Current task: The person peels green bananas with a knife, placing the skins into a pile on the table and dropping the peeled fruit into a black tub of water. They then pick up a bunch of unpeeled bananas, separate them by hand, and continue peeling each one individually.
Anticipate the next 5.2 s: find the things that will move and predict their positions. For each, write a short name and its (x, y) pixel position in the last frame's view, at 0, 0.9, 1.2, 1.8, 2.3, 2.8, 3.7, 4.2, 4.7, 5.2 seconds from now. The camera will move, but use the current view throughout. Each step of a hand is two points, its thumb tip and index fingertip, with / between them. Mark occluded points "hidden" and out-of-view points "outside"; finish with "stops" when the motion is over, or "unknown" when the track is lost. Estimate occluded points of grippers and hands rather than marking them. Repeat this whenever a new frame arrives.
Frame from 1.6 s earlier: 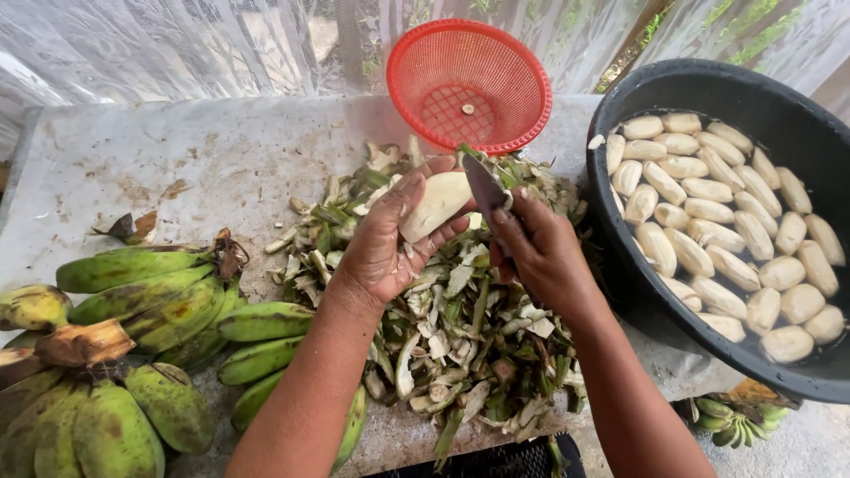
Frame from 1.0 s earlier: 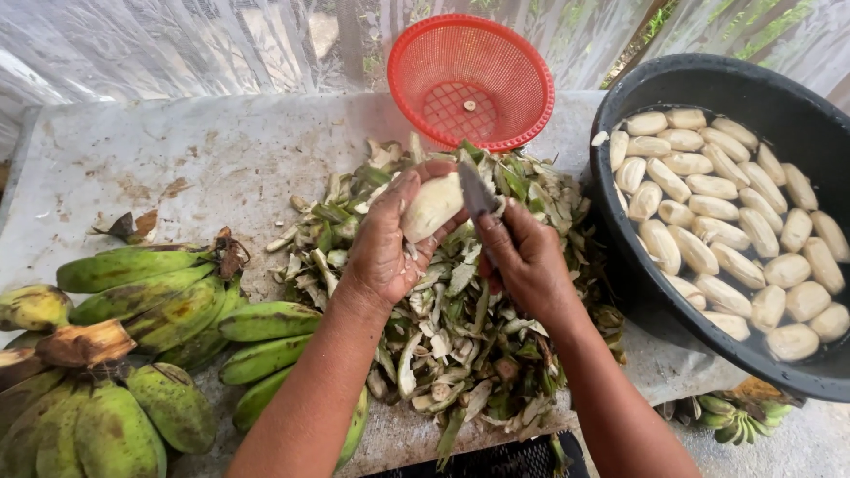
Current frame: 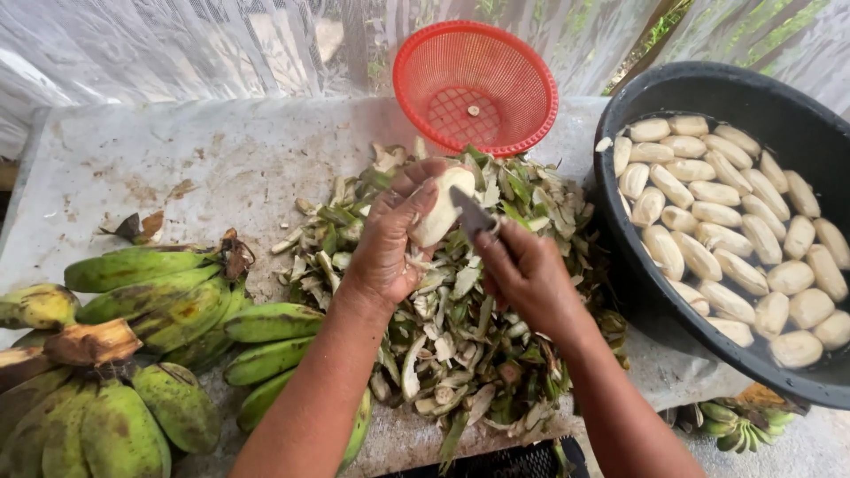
kitchen knife: (479, 223) (453, 258) (485, 215) (487, 200) (474, 219) (467, 212) (433, 255) (440, 247) (468, 224) (458, 241)
peeled banana: (442, 206) (436, 203) (437, 203) (435, 210) (431, 215) (427, 220) (430, 209) (435, 210) (432, 215) (426, 214)
left hand: (434, 186)/(441, 164) (420, 180)/(435, 160) (426, 181)/(437, 161) (422, 181)/(445, 168) (418, 182)/(442, 168) (422, 183)/(449, 168) (414, 180)/(444, 168) (424, 186)/(446, 171) (422, 185)/(444, 169) (417, 191)/(446, 166)
right hand: (482, 239)/(481, 260) (462, 272)/(464, 291) (486, 229)/(488, 253) (486, 218)/(486, 241) (472, 233)/(463, 248) (468, 225)/(465, 247) (432, 266)/(443, 279) (444, 260)/(443, 272) (466, 235)/(457, 242) (465, 253)/(458, 269)

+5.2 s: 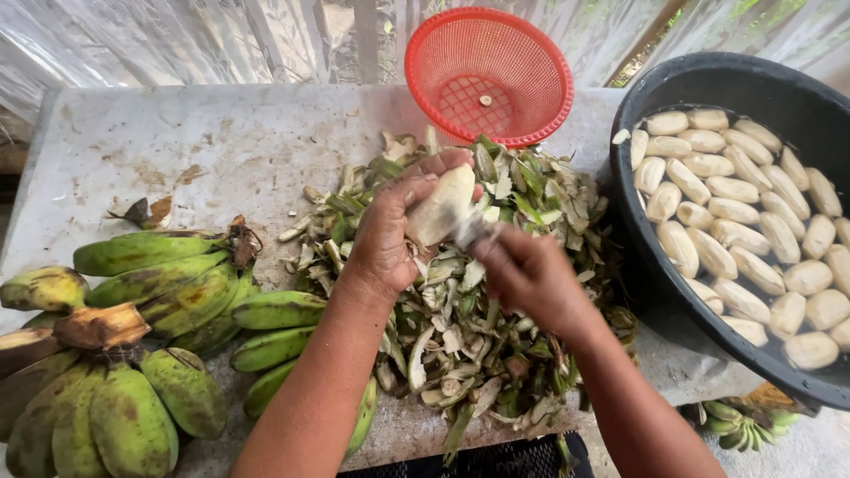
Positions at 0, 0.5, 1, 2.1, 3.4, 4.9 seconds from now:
kitchen knife: (471, 234) (459, 242) (446, 268) (490, 203) (483, 209) (468, 238)
right hand: (479, 246)/(471, 262) (465, 255)/(457, 259) (449, 281)/(454, 292) (496, 217)/(492, 244) (482, 225)/(493, 253) (474, 253)/(466, 266)

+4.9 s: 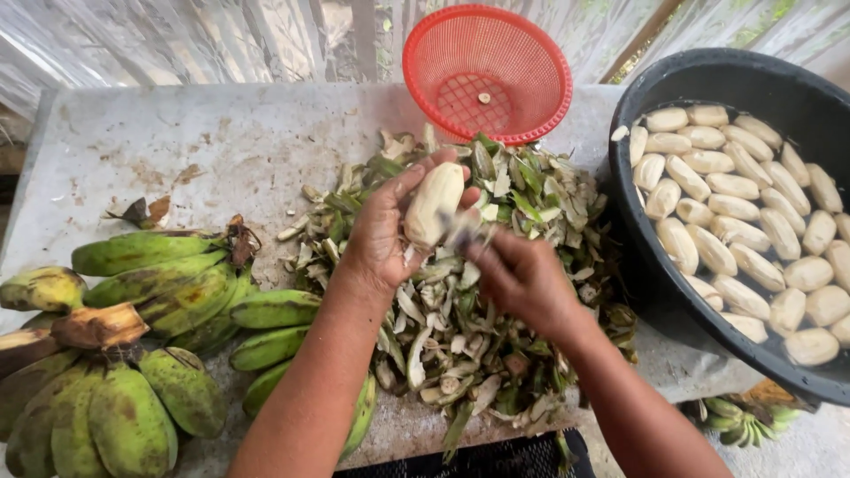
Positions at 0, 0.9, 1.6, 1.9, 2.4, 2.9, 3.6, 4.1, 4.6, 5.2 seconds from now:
kitchen knife: (464, 235) (457, 221) (435, 261) (450, 231) (467, 233) (496, 182) (460, 211) (462, 222) (537, 206) (559, 209)
peeled banana: (434, 203) (434, 210) (424, 201) (423, 200) (428, 191) (441, 194) (434, 193) (443, 197) (462, 191) (482, 201)
left hand: (417, 165)/(447, 156) (431, 173)/(447, 156) (412, 161)/(437, 154) (413, 166)/(434, 155) (409, 170)/(423, 144) (420, 159)/(449, 146) (418, 159)/(444, 143) (427, 164)/(449, 152) (467, 191)/(447, 121) (512, 227)/(438, 110)
right hand: (469, 249)/(462, 262) (459, 237)/(470, 255) (441, 273)/(448, 284) (453, 247)/(471, 263) (475, 247)/(468, 269) (494, 191)/(501, 225) (460, 228)/(476, 250) (461, 241)/(473, 261) (521, 214)/(526, 211) (520, 231)/(524, 186)

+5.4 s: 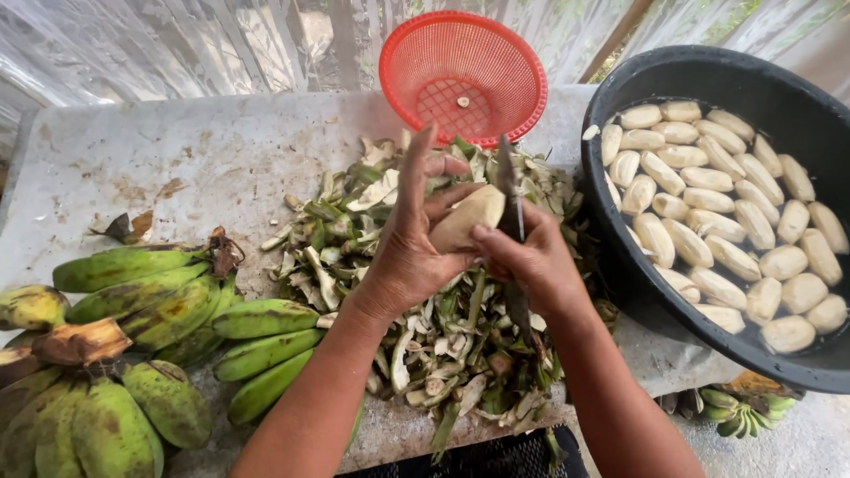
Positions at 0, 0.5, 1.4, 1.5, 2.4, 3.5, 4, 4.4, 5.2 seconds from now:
kitchen knife: (513, 219) (702, 193) (693, 189) (689, 189) (690, 191) (684, 187) (420, 244) (392, 218) (526, 175)
peeled banana: (467, 219) (659, 164) hidden hidden hidden hidden hidden hidden hidden
small bunch of green bananas: (155, 291) (155, 291) (155, 291) (155, 291) (178, 295) (356, 214) (326, 242) (318, 238) (259, 232)
single green banana: hidden hidden hidden hidden (195, 320) (382, 231) (364, 246) (368, 245) (468, 190)
left hand: (498, 255)/(425, 131) (340, 172)/(344, 151) (329, 268)/(294, 219) (346, 281)/(303, 204) (219, 316)/(220, 228) (380, 237)/(359, 159) (349, 322)/(341, 191) (349, 298)/(325, 194) (306, 277)/(286, 197)
right hand: (477, 232)/(479, 221) (667, 177)/(681, 157) (643, 179)/(642, 158) (642, 177)/(639, 158) (635, 182)/(632, 164) (627, 182)/(628, 164) (371, 271)/(394, 223) (347, 256)/(366, 210) (474, 208)/(478, 156)

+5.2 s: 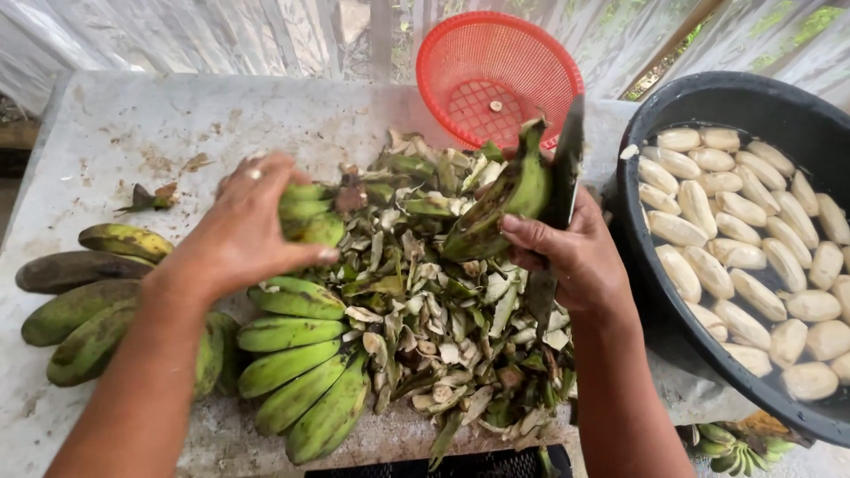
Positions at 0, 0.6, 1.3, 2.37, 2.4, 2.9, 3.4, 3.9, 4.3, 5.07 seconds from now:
kitchen knife: (564, 193) (597, 220) (516, 229) (567, 241) (568, 242) (568, 243) (551, 244) (525, 258) (499, 233) (508, 206)
single green banana: (502, 202) (482, 181) (499, 195) (502, 221) (503, 222) (503, 220) (480, 238) (430, 156) (431, 166) (447, 175)
left hand: (324, 271)/(311, 188) (493, 233)/(502, 164) (513, 231)/(503, 154) (521, 259)/(528, 189) (525, 263)/(532, 192) (528, 259)/(537, 206) (495, 245)/(515, 246) (429, 158)/(434, 133) (437, 160)/(445, 150) (470, 182)/(459, 154)
right hand: (507, 221)/(514, 168) (546, 230)/(583, 169) (518, 260)/(525, 211) (594, 223)/(554, 238) (597, 225)/(557, 242) (600, 235)/(559, 240) (572, 235)/(542, 243) (532, 261)/(521, 266) (493, 247)/(511, 186) (517, 190)/(515, 189)

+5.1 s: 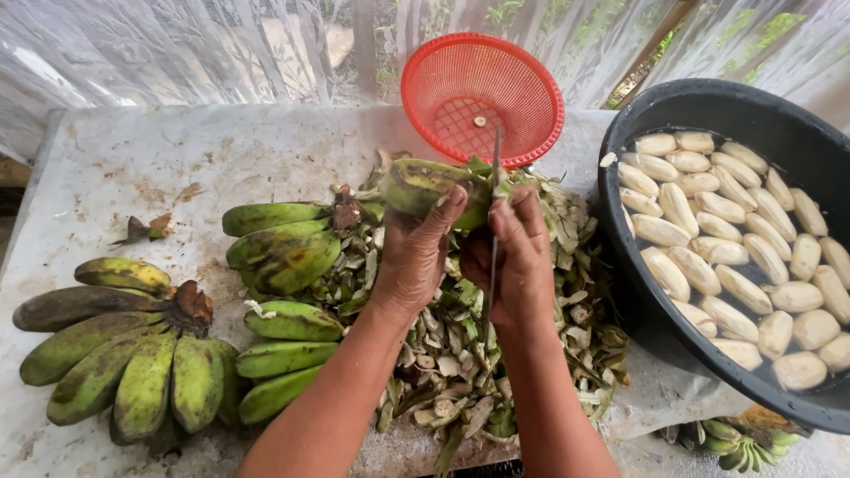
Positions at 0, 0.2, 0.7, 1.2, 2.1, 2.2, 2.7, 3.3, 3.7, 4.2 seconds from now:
kitchen knife: (495, 219) (513, 231) (487, 261) (457, 272) (486, 248) (500, 239) (457, 238) (461, 229) (491, 240) (483, 234)
single green banana: (436, 193) (446, 203) (428, 201) (429, 200) (432, 210) (439, 202) (442, 194) (428, 194) (445, 196) (448, 188)
left hand: (457, 198)/(446, 172) (457, 200)/(447, 171) (396, 157)/(437, 168) (404, 165)/(442, 171) (414, 179)/(444, 178) (427, 176)/(446, 167) (417, 174)/(450, 173) (420, 184)/(422, 153) (438, 185)/(447, 155) (466, 203)/(451, 158)
right hand: (503, 204)/(501, 202) (531, 214)/(511, 206) (486, 274)/(479, 208) (454, 300)/(462, 215) (505, 235)/(475, 230) (505, 246)/(490, 194) (456, 261)/(469, 195) (463, 237)/(454, 193) (496, 237)/(472, 190) (490, 221)/(474, 168)

